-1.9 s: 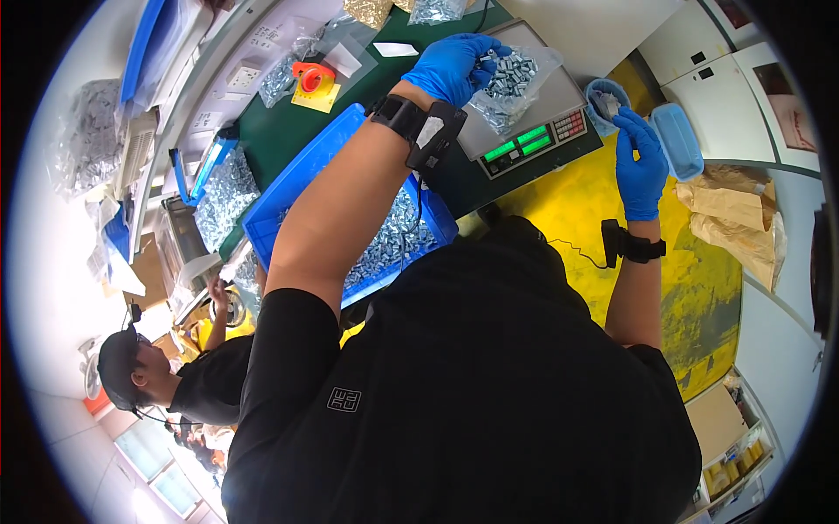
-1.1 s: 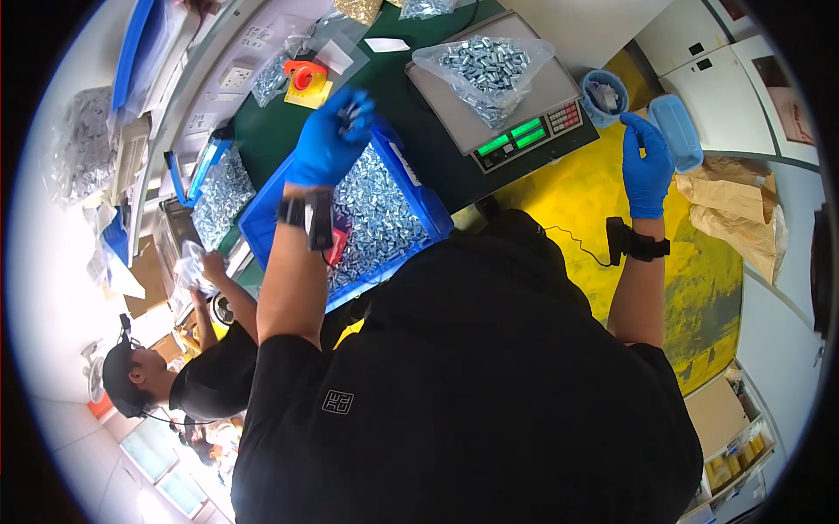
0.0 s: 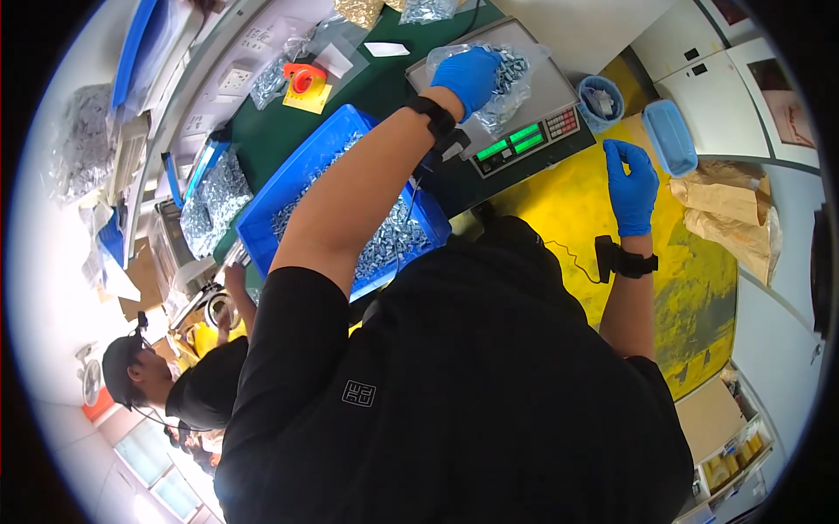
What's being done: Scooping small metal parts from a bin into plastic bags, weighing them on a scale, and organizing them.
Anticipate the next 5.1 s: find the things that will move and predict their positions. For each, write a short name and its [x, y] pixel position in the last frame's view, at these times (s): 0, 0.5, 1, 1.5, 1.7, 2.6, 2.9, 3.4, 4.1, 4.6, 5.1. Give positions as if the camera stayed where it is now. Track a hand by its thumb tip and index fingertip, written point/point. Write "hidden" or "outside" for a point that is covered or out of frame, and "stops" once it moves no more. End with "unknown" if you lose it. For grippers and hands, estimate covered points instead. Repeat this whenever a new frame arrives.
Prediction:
clear plastic bag of metal parts: [503, 81] [503, 81] [503, 81] [489, 75] [466, 57] [287, 118] [272, 137] stops
clear plastic bag: hidden hidden hidden hidden hidden hidden hidden hidden [109, 39] [238, 202] [350, 235]
left hand: [493, 77]/[494, 69] [413, 101]/[411, 97] [354, 248]/[351, 247] [337, 272]/[338, 272] [340, 271]/[341, 272] [341, 271]/[339, 273] [343, 273]/[342, 276] [343, 270]/[343, 275] [340, 267]/[340, 273] [285, 267]/[245, 260] [336, 264]/[342, 240]
right hand: [609, 147]/[613, 142] [594, 126]/[597, 118] [538, 99]/[525, 59] [500, 53]/[523, 62] [454, 2]/[482, 16] [289, 114]/[305, 104] [255, 115]/[263, 112] unknown

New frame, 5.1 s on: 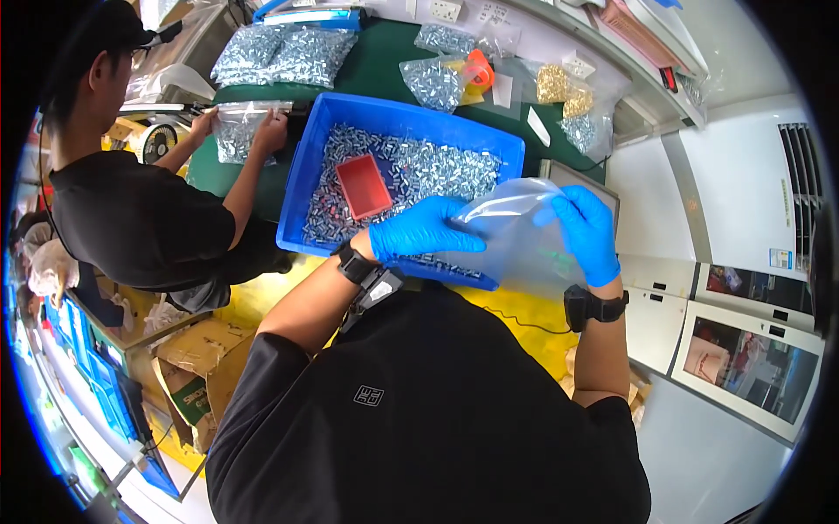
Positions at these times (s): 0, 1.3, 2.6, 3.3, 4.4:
clear plastic bag: [518, 236] [441, 186] [521, 178] [522, 180] [499, 187]
red plastic scoop box: [363, 186] [363, 186] [368, 148] [394, 154] [442, 218]
left hand: [478, 240]/[488, 227] [403, 214]/[404, 212] [386, 165]/[361, 156] [401, 175]/[384, 156] [434, 239]/[439, 216]
right hand: [558, 200]/[548, 200] [490, 197]/[491, 194] [562, 198]/[551, 185] [563, 200]/[553, 187] [547, 207]/[541, 193]

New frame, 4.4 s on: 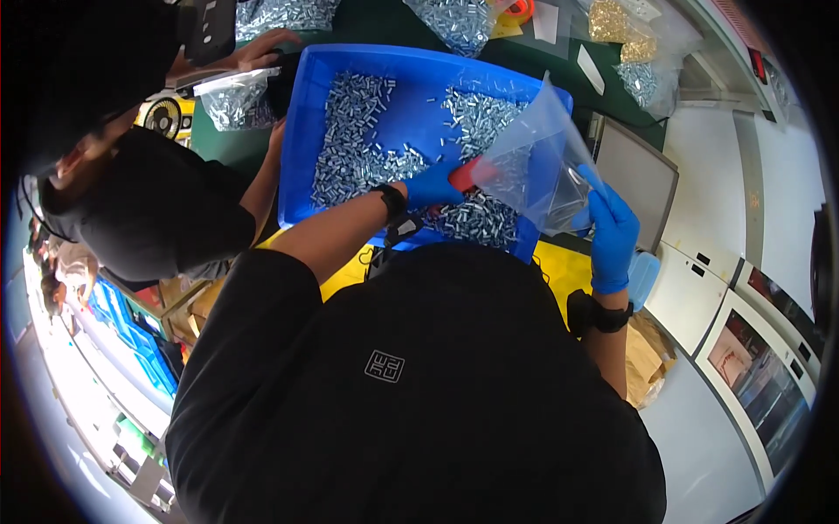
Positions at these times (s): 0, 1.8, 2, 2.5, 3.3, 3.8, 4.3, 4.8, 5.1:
clear plastic bag: [537, 160] [467, 145] [466, 149] [463, 147] [467, 138] [463, 113] [465, 107] [462, 107] [466, 114]
red plastic scoop box: [472, 174] [443, 138] [448, 142] [433, 116] [359, 140] [405, 157] [442, 169] [459, 182] [396, 156]
left hand: [461, 200]/[469, 169] [471, 116]/[462, 107] [481, 126]/[461, 111] [425, 122]/[400, 86] [357, 161]/[337, 138] [404, 183]/[381, 154] [448, 199]/[424, 168] [437, 189]/[463, 178] [373, 154]/[399, 148]
right hand: [594, 196]/[589, 174] [488, 135]/[479, 125] [494, 137]/[488, 127] [480, 168]/[479, 135] [462, 177]/[474, 179] [480, 149]/[481, 150] [488, 137]/[488, 132] [493, 126]/[495, 125] [486, 158]/[491, 161]

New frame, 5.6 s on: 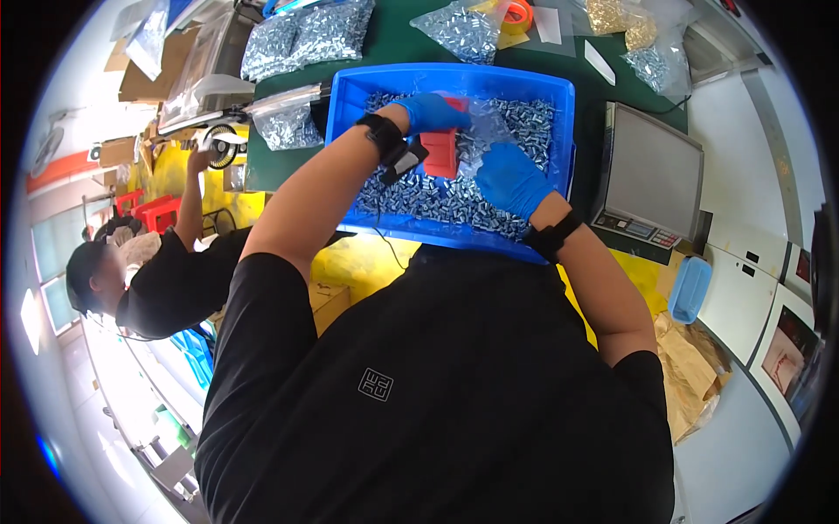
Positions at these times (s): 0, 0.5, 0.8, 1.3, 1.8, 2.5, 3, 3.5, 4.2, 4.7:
clear plastic bag: [482, 134] [474, 131] [462, 114] [525, 119] [527, 109] [493, 119] [476, 135] [485, 148] [478, 141] [500, 143]
red plastic scoop box: [440, 141] [429, 129] [371, 157] [464, 110] [489, 180] [441, 198] [398, 156] [443, 142] [380, 129] [390, 167]
left hand: [471, 123]/[460, 124] [434, 135]/[406, 116] [376, 156]/[354, 147] [477, 134]/[461, 109] [485, 206]/[493, 175] [431, 191]/[446, 189] [379, 156]/[396, 150] [460, 140]/[440, 141] [393, 138]/[365, 121] [384, 164]/[388, 160]
right hand: [487, 180]/[492, 180] [485, 173]/[491, 174] [478, 137]/[490, 140] [541, 100]/[555, 120] [543, 85]/[554, 102] [494, 157]/[505, 161] [482, 175]/[489, 176] [482, 198]/[483, 198] [479, 181]/[485, 184] [525, 113]/[536, 126]

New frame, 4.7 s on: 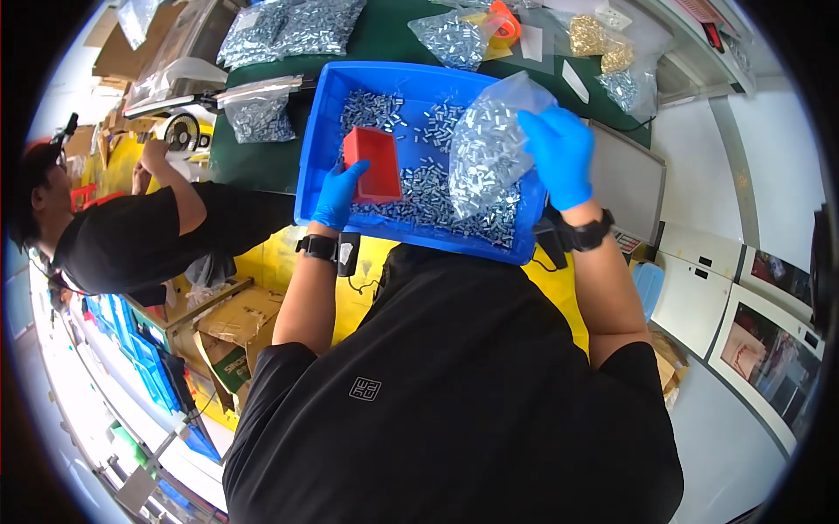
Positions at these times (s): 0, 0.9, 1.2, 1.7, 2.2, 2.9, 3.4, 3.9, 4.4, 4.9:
clear plastic bag: [492, 147] [642, 187] stops
red plastic scoop box: [372, 165] [380, 154] [375, 145] [365, 152] [382, 152] stops
handful of small metal parts: hidden hidden hidden hidden hidden hidden [649, 168] [651, 172] [644, 172] [534, 125]
left hand: [364, 162]/[365, 159] [368, 148]/[374, 143] [361, 144]/[365, 141] [345, 150]/[339, 147] [619, 179]/[624, 174] [632, 174]/[632, 166] [659, 159]/[656, 169] [661, 159]/[659, 170] [655, 164]/[656, 174] [550, 118]/[551, 127]
right hand: [524, 120]/[532, 133] [634, 204]/[637, 219] [629, 218]/[631, 214] [679, 261]/[683, 253] [658, 265]/[662, 256] [649, 301]/[652, 296] [649, 276]/[651, 269] [653, 278]/[656, 271] [649, 279]/[652, 273] [647, 286]/[650, 281]

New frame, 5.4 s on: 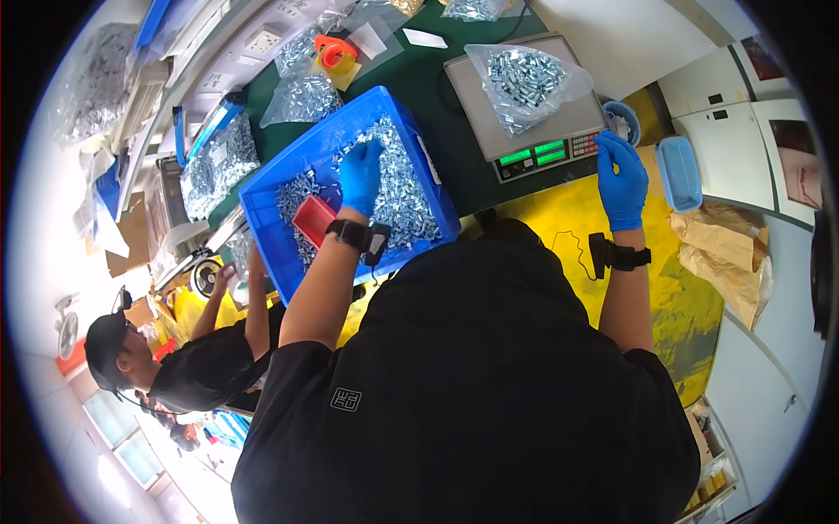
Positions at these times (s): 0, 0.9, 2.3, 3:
clear plastic bag: [524, 84] [524, 84] [520, 70] [267, 97]
left hand: [375, 145]/[379, 149] [408, 211]/[401, 196] [355, 246]/[350, 240] [352, 253]/[347, 255]
right hand: [603, 146]/[602, 137] [610, 126]/[604, 109] [538, 42]/[554, 63] [211, 61]/[225, 62]

